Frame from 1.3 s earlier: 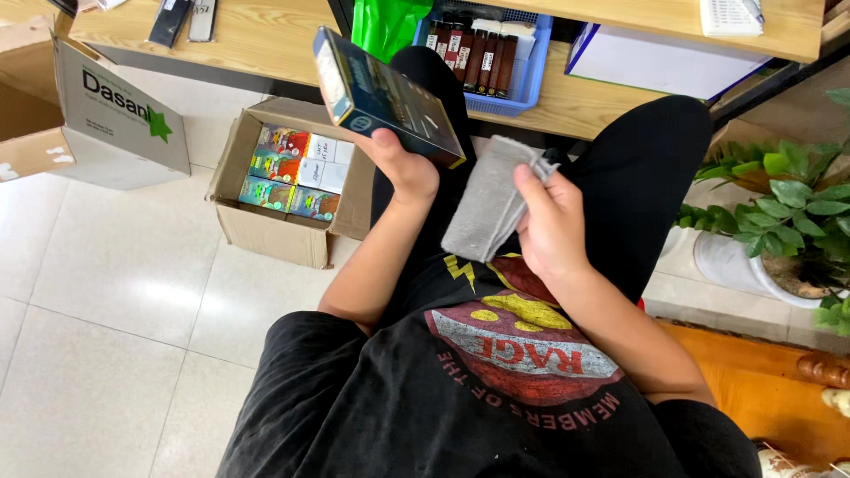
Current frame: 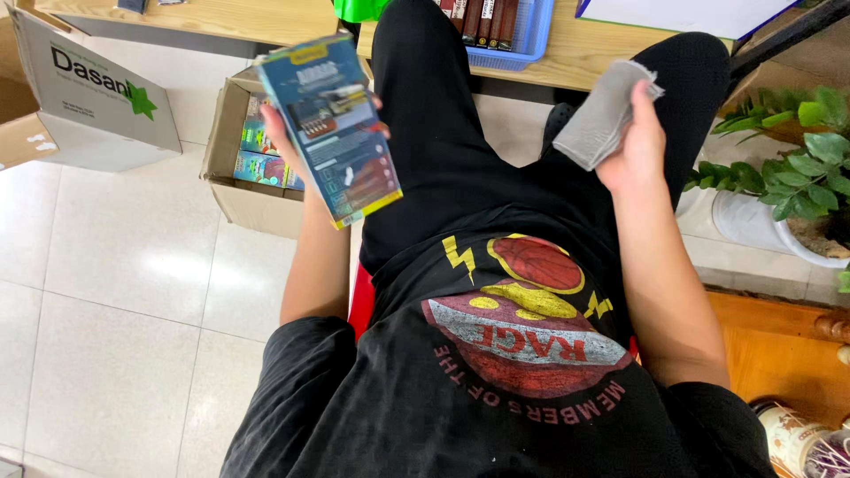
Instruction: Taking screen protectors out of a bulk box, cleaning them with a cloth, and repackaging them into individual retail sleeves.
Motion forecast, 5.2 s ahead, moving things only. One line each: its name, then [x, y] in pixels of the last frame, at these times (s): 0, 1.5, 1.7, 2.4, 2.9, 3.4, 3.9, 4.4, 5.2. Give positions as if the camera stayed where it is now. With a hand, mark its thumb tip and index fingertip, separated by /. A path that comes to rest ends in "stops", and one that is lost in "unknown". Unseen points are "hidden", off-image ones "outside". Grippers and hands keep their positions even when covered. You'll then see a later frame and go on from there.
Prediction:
blue Airbag screen protector box: [329, 130] [306, 112] [319, 109] [297, 107] [294, 112] [314, 87] [359, 58] outside outside
folded grey cloth: [604, 114] hidden hidden hidden hidden hidden hidden outside outside
left hand: [265, 113]/[342, 66] [238, 87]/[317, 37] [248, 82]/[330, 35] [233, 105]/[312, 53] [224, 113]/[303, 59] [249, 79]/[339, 35] [312, 33]/outside outside outside
right hand: [640, 81]/[615, 84] [431, 127]/[424, 83] [433, 121]/[417, 82] [415, 170]/[398, 147] [403, 111]/[433, 117] [482, 28]/outside [497, 43]/[498, 28] outside outside

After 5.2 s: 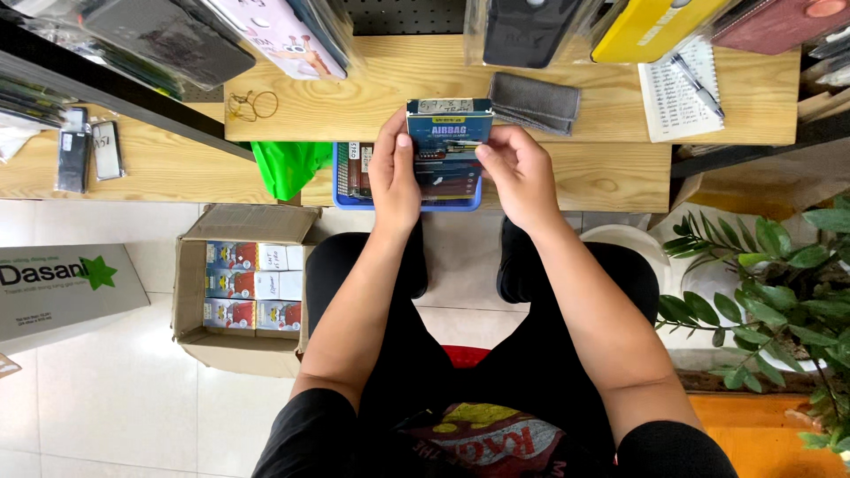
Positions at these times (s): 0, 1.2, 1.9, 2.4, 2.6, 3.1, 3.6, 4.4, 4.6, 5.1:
blue Airbag screen protector box: [448, 146] [468, 175] [463, 185] [435, 166] [432, 177] [434, 174] [437, 169] [359, 142] [349, 139] [341, 140]
stack of white-sleeved screen protectors: hidden hidden [477, 179] [442, 163] [434, 179] [441, 185] [452, 166] [466, 140] [468, 135] [519, 113]
left hand: [399, 135]/[407, 106] [479, 208]/[451, 131] [486, 220]/[452, 148] [461, 189]/[400, 130] [463, 194]/[393, 149] [463, 205]/[411, 169] [452, 196]/[454, 139] [425, 140]/[465, 96] [382, 164]/[443, 90] [362, 141]/[317, 113]
right hand: [478, 147]/[480, 136] [509, 161]/[499, 149] [517, 161]/[494, 164] [476, 197]/[490, 206] [474, 212]/[475, 204] [472, 206]/[468, 196] [486, 191]/[470, 184] [476, 143]/[461, 124] [476, 143]/[480, 118] [555, 120]/[564, 112]

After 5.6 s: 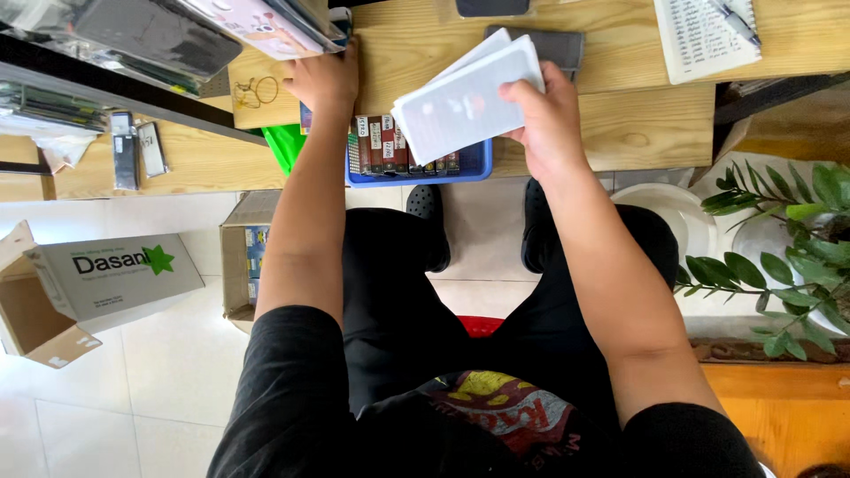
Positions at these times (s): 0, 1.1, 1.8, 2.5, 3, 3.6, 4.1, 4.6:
blue Airbag screen protector box: [307, 117] [323, 90] stops
folded grey cloth: [552, 50] [552, 50] [552, 50] [552, 50] [552, 50] [536, 46] [600, 42] [600, 42]
stack of white-sleeved screen protectors: [467, 98] [463, 104] [484, 96] [490, 95] [490, 106] [403, 81] [418, 64] [438, 64]
left hand: [353, 36]/[310, 44] [455, 140]/[469, 102] [459, 122]/[462, 96] [454, 115]/[465, 101] [479, 119]/[483, 105] [404, 94]/[390, 78] [423, 81]/[406, 58] [429, 83]/[421, 63]
right hand: [504, 90]/[513, 75] [493, 99]/[496, 95] [523, 82]/[526, 87] [532, 80]/[530, 81] [507, 95]/[504, 98] [501, 89]/[503, 64] [501, 59]/[504, 30] [453, 81]/[454, 73]

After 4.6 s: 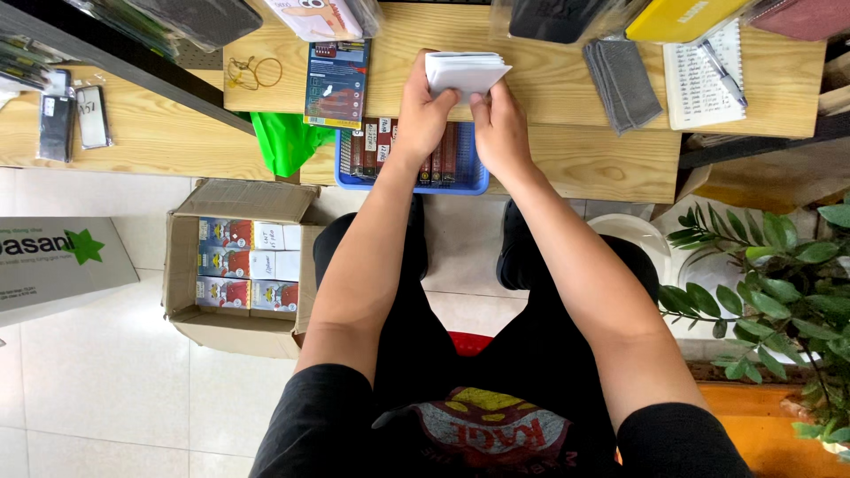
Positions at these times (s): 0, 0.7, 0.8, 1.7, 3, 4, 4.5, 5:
stack of white-sleeved screen protectors: [465, 76] [456, 71] [451, 77] [424, 70] [420, 63] [441, 67] stops
single white translucent sleeve: hidden hidden hidden [465, 78] [480, 126] [468, 109] [532, 220] [529, 238]
Weva screen protector with dark printed backing: hidden hidden hidden hidden [480, 126] [459, 27] [563, 144] [600, 136]
left hand: [453, 93]/[450, 73] [459, 80]/[444, 70] [453, 77]/[439, 74] [415, 85]/[395, 62] [443, 103]/[410, 62] [421, 82]/[513, 93] [498, 158]/[582, 197] [518, 171]/[589, 197]
right hand: [476, 96]/[476, 87] [479, 92]/[480, 67] [467, 96]/[470, 75] [470, 96]/[470, 95] [504, 150]/[503, 153] [474, 171]/[472, 171] [619, 155]/[549, 93] [699, 88]/[633, 42]

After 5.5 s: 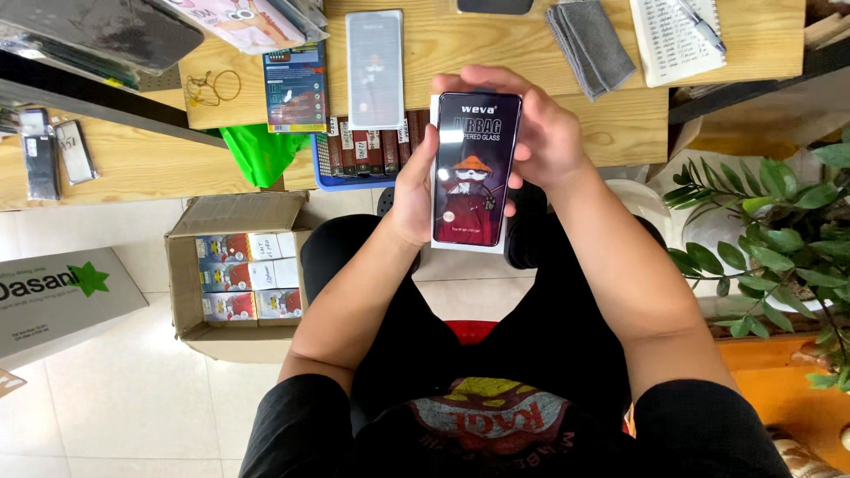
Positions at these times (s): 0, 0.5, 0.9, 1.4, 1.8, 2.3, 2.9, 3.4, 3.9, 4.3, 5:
single white translucent sleeve: [465, 248] [453, 228] [414, 103] [323, 72] [356, 77] [353, 77] [342, 74] [404, 90] [362, 77] [409, 94] [425, 107]
Weva screen protector with dark printed backing: [473, 169] [455, 150] [459, 151] [383, 115] [412, 129] [410, 126] [400, 124] [447, 145] [416, 127] [452, 150] [462, 155]
left hand: [431, 126]/[509, 133] [410, 115]/[492, 108] [418, 116]/[480, 110] [325, 86]/[420, 77] [359, 97]/[443, 92] [357, 92]/[442, 92] [344, 89]/[433, 86] [405, 105]/[464, 105] [361, 94]/[442, 84] [407, 109]/[479, 110] [423, 124]/[468, 102]
right hand: [528, 96]/[467, 76] [547, 69]/[542, 90] [477, 157]/[475, 77] [411, 252]/[381, 201] [445, 223]/[406, 163] [435, 231]/[401, 172] [429, 251]/[392, 207] [486, 162]/[475, 80] [435, 254]/[386, 201] [475, 185]/[445, 106] [471, 176]/[447, 91]

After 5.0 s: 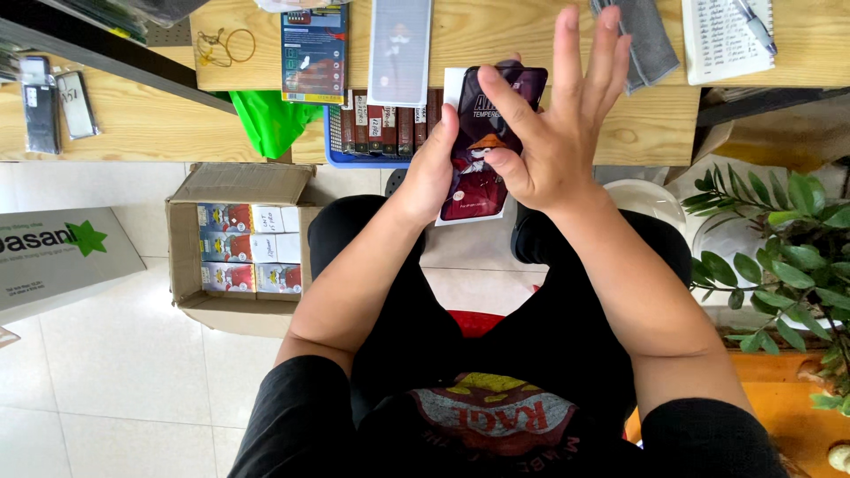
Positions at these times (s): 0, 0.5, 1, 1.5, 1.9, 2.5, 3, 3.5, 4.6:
single white translucent sleeve: [453, 86] [463, 100] [427, 72] [360, 38] [354, 35] [408, 55] [469, 103] [433, 72] [368, 41]
Weva screen protector with dark printed backing: [487, 142] [490, 144] [471, 133] [422, 98] [418, 95] [459, 116] [495, 146] [478, 131] [421, 90]
left hand: [450, 105]/[498, 85] [467, 113]/[511, 86] [427, 90]/[487, 54] [360, 57]/[464, 54] [356, 53]/[445, 39] [412, 71]/[474, 40] [471, 117]/[519, 86] [435, 91]/[514, 85] [372, 47]/[441, 22]
right hand: [498, 166]/[480, 70] [479, 172]/[471, 80] [518, 147]/[522, 49] [463, 202]/[435, 126] [456, 230]/[413, 167] [474, 190]/[448, 110] [502, 166]/[488, 82] [536, 128]/[526, 35] [483, 204]/[457, 120]

